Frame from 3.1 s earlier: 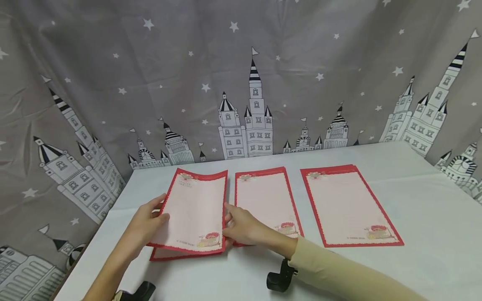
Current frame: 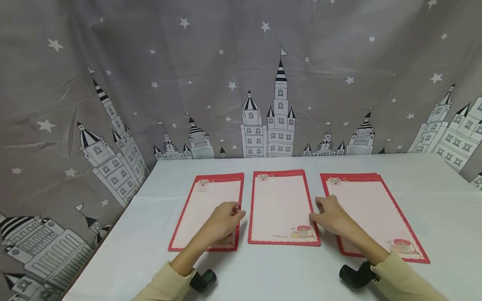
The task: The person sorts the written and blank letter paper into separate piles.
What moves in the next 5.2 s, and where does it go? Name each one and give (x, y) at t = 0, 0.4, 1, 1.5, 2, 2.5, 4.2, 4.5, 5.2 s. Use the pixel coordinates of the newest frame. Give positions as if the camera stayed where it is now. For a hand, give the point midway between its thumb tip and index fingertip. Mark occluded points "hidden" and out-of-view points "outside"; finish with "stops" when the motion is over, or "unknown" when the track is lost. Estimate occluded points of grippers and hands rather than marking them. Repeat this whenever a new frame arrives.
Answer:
blank red-bordered letter paper: (282, 206) (282, 206) (282, 205) (282, 206) (284, 205) (315, 203) (368, 213) (368, 213) (366, 216)
left hand: (233, 208) (247, 208) (248, 208) (250, 208) (251, 208) (279, 216) (332, 236) (333, 235) (319, 234)

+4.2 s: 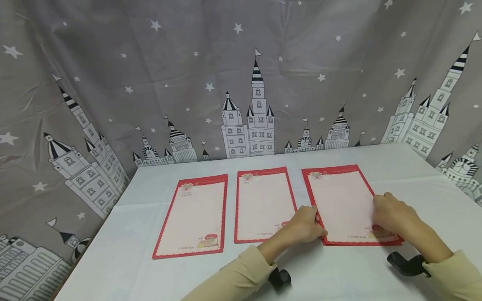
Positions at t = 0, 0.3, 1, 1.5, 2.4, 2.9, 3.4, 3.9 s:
red-bordered letter paper with short writing: (266, 204) (266, 204) (266, 204) (266, 204) (258, 204) (262, 200) (256, 199) (228, 199)
left hand: (313, 229) (314, 229) (300, 228) (236, 196) (233, 209) (237, 201) (232, 201) (200, 198)

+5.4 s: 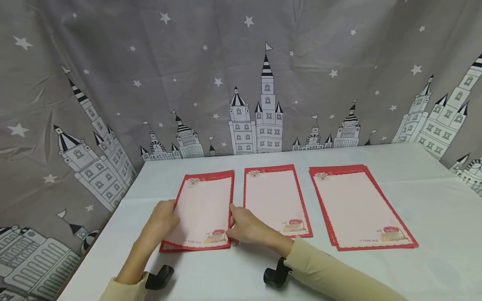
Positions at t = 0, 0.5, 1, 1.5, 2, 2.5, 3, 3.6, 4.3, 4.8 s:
blank red-bordered letter paper: (274, 201) (274, 201) (274, 201) (274, 201) (279, 201) (275, 201) (274, 198) (308, 191) (351, 202) (357, 206)
left hand: (168, 210) (168, 220) (166, 218) (192, 202) (240, 204) (239, 206) (243, 206) (273, 201) (318, 210) (324, 221)
right hand: (219, 219) (219, 229) (228, 224) (286, 200) (297, 202) (293, 206) (291, 205) (330, 196) (374, 196) (382, 208)

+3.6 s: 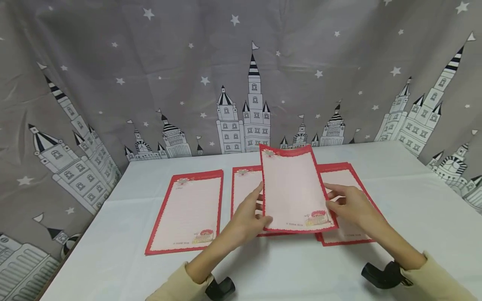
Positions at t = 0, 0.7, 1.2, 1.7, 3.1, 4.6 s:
blank red-bordered letter paper: (294, 190) (334, 199) (340, 202) stops
red-bordered letter paper: (247, 191) (247, 191) (247, 191) (247, 191) (247, 191) (269, 200)
left hand: (260, 199) (304, 208) (310, 218) (311, 224) (224, 196) (234, 200)
right hand: (315, 193) (357, 193) (365, 204) unknown

